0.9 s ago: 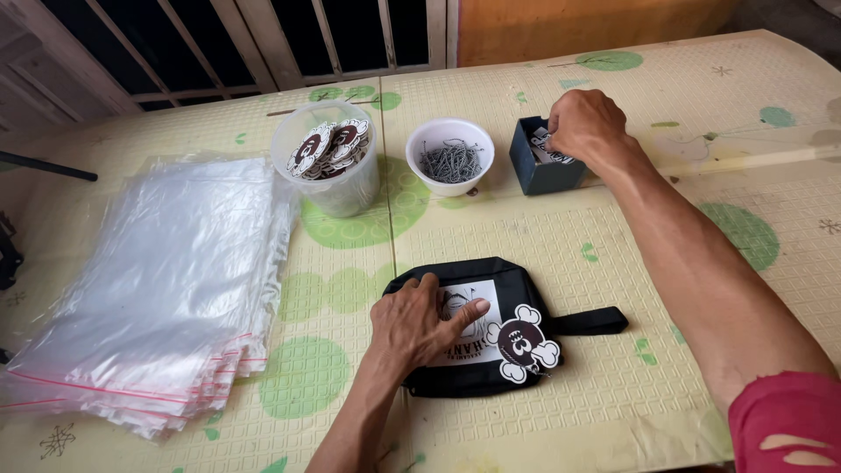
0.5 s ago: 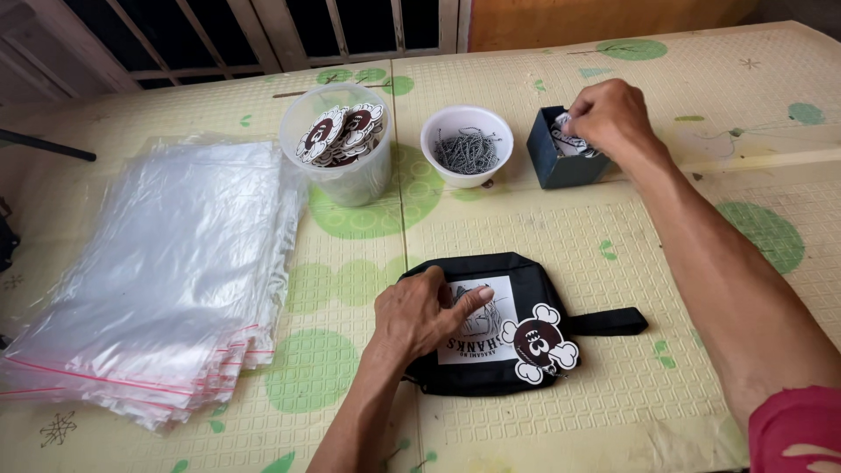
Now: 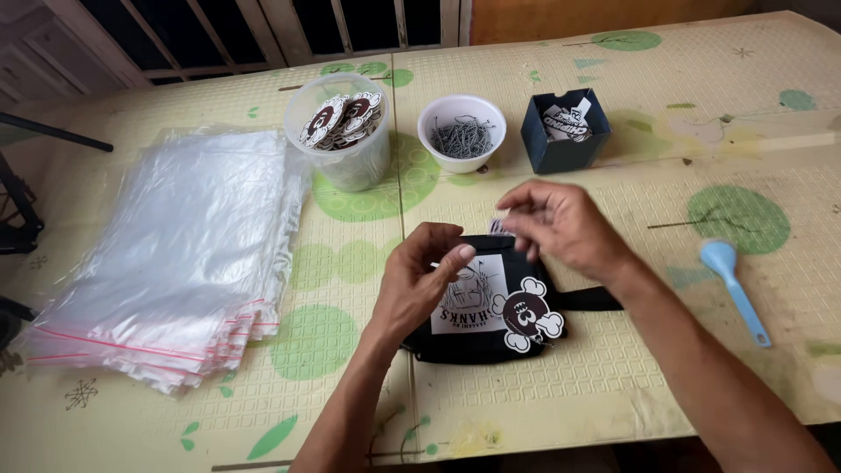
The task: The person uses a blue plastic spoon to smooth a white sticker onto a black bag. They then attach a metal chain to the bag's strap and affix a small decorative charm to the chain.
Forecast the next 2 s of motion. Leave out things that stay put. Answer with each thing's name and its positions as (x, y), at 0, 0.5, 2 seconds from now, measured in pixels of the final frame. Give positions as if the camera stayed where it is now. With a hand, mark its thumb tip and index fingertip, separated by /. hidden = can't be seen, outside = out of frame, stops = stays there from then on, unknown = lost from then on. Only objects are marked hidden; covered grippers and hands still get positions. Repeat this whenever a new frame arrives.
small white sticker with black lettering: (502, 226) (481, 293) (448, 290)
left hand: (471, 249)/(463, 238) (464, 283)/(467, 277) (415, 295)/(407, 279)
right hand: (505, 222)/(500, 213) (501, 292)/(494, 283) (464, 301)/(467, 272)

